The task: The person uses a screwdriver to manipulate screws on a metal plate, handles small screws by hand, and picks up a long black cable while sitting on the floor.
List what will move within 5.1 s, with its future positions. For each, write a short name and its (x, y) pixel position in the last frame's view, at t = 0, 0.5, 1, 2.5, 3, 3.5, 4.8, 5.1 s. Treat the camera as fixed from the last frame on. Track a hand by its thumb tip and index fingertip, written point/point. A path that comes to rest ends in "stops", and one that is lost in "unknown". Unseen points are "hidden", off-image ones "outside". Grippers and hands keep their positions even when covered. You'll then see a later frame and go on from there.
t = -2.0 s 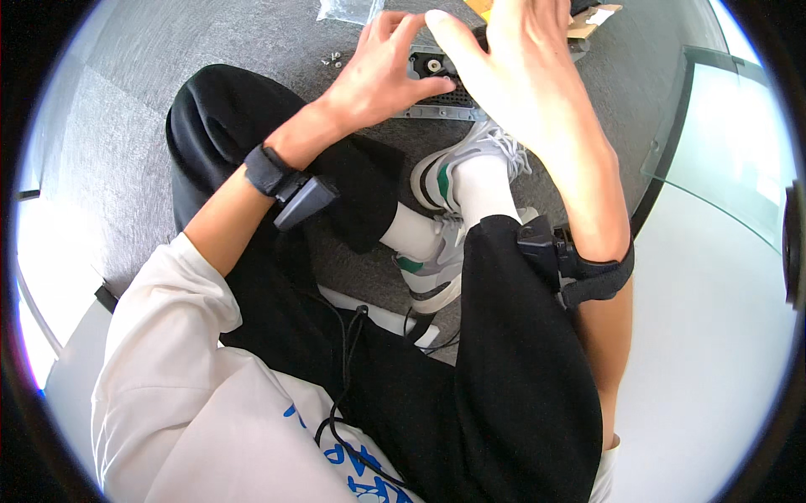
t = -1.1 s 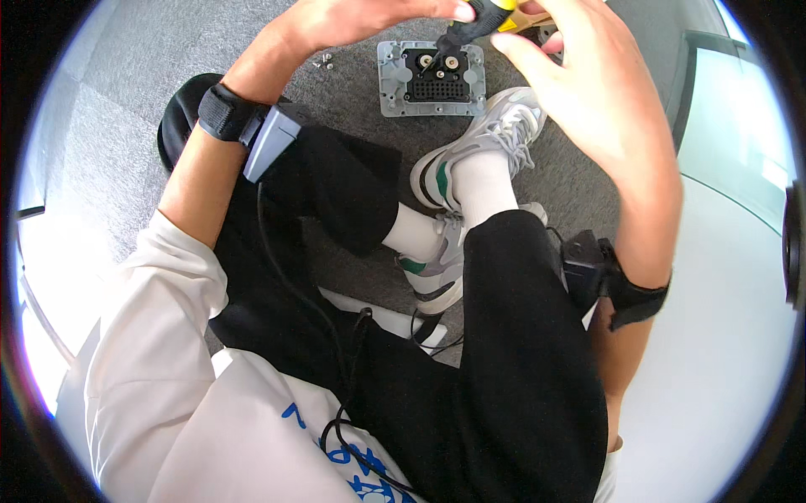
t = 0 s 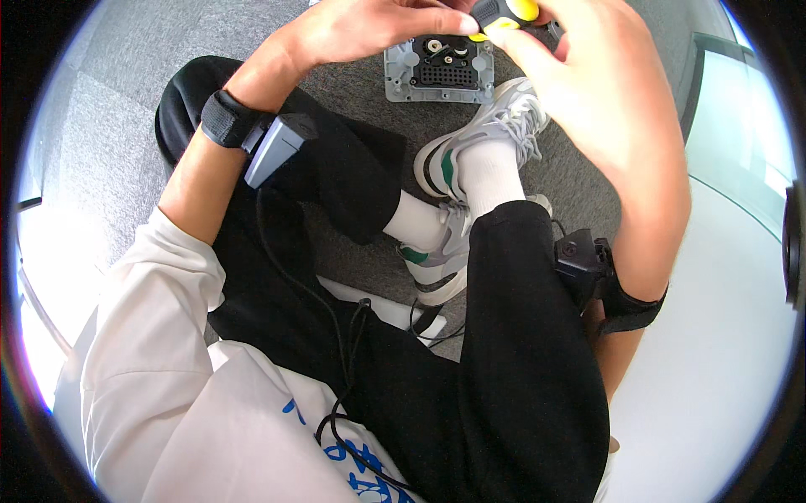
black and yellow screwdriver: (489, 19) (489, 23) (487, 25) (484, 42) (476, 32) (491, 38) (481, 25) (475, 27)
left hand: (466, 39)/(497, 9) (476, 47)/(500, 6) (462, 47)/(499, 3) (470, 67)/(508, 29) (485, 68)/(506, 10) (485, 55)/(502, 15) (468, 48)/(483, 3) (449, 59)/(470, 8)
right hand: outside (479, 16)/(526, 2) (486, 4)/outside (509, 73)/(536, 36) (504, 27)/(536, 11) (501, 35)/(540, 30) (479, 28)/outside (497, 27)/(519, 3)

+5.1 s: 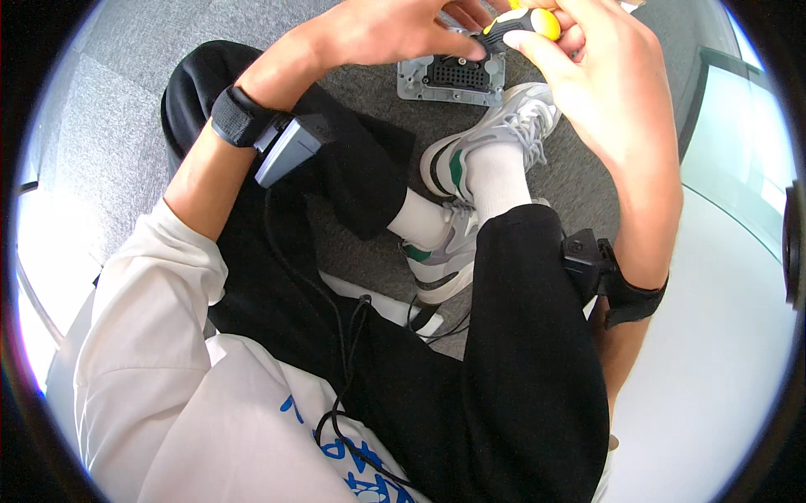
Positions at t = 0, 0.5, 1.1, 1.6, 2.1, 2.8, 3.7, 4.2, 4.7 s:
black and yellow screwdriver: (502, 33) (506, 45) (487, 43) (490, 58) (487, 49) stops
left hand: (469, 62)/(493, 13) (410, 88)/(441, 23) (408, 88)/(436, 18) (414, 86)/(432, 24) (413, 89)/(432, 23) (416, 91)/(428, 34) (418, 91)/(432, 26) stops
right hand: (523, 35)/(547, 14) (534, 47)/(532, 22) (493, 59)/(511, 48) (493, 55)/(517, 40) (506, 60)/(513, 54) (497, 51)/(508, 41) (529, 62)/(524, 39) (511, 52)/(517, 46) (503, 59)/(511, 55)

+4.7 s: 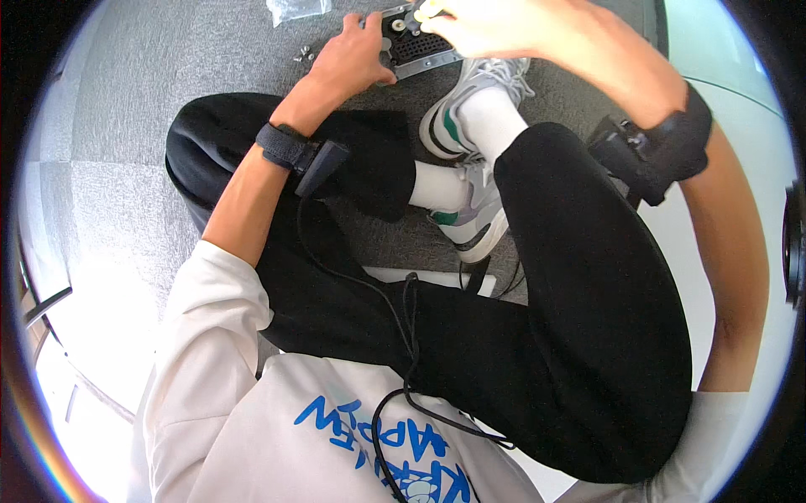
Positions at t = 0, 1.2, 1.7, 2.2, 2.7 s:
black and yellow screwdriver: (423, 13) (603, 56) (571, 117) stops
left hand: (386, 74)/(375, 14) (311, 55)/(300, 51) (328, 28)/(316, 27) (359, 20)/(363, 13) (368, 24)/(369, 16)
right hand: (439, 14)/(444, 8) (604, 68)/(614, 61) (564, 135)/(578, 132) (554, 138)/(572, 134) (553, 137)/(573, 133)

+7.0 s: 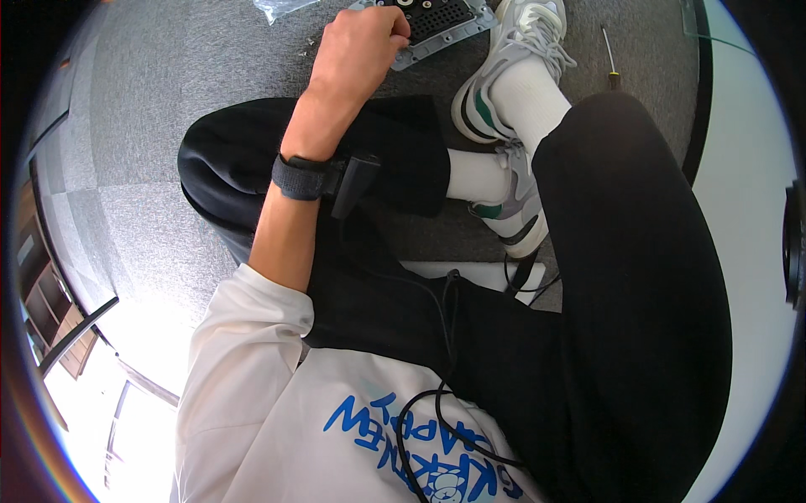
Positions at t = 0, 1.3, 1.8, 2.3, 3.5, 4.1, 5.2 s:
small silver screw: hidden hidden hidden hidden outside (474, 17) hidden
left hand: (400, 35)/(399, 28) (396, 30)/(391, 20) (306, 48)/(293, 43) (321, 28)/(307, 28) outside outside outside

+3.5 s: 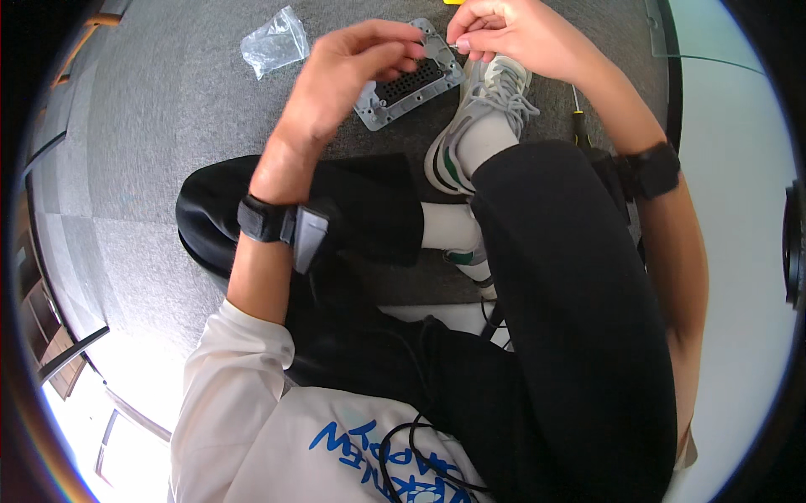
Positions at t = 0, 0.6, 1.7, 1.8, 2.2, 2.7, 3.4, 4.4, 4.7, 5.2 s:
small silver screw: (453, 45) (446, 71) hidden hidden (445, 62) hidden hidden hidden hidden hidden
left hand: (398, 45)/(420, 37) (332, 43)/(352, 37) (274, 44)/(294, 32) (272, 46)/(292, 32) (270, 47)/(292, 31) (263, 48)/(283, 32) (289, 110)/(281, 103) (411, 31)/(411, 20) (415, 30)/(413, 20) (407, 28)/(408, 22)
right hand: (461, 43)/(456, 44) (448, 68)/(448, 66) (444, 65)/(445, 66) (443, 65)/(444, 65) (450, 58)/(447, 60) (445, 63)/(443, 65) outside outside outside outside/(451, 4)

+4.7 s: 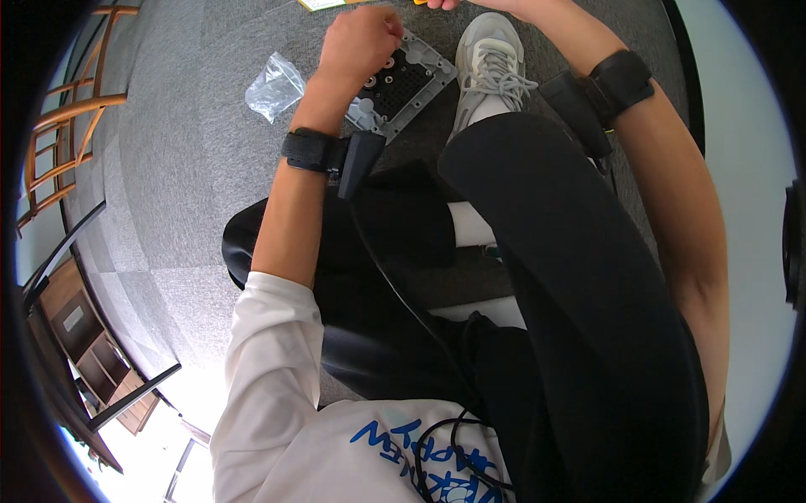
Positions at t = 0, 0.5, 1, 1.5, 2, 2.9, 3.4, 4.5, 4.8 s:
black and yellow screwdriver: (557, 44) (557, 44) (557, 44) (557, 44) (557, 44) (557, 44) (589, 81) hidden hidden
left hand: (395, 39)/(391, 30) (386, 40)/(387, 34) (392, 40)/(391, 33) (387, 35)/(388, 32) (388, 37)/(389, 32) (347, 53)/(355, 37) (348, 120)/(357, 96) (345, 98)/(330, 72) (339, 99)/(328, 84)
right hand: outside outside/(415, 5) outside/(423, 11) (424, 3)/(427, 14) (422, 8)/(426, 17) (566, 38)/(567, 46) (600, 130)/(612, 122) outside outside

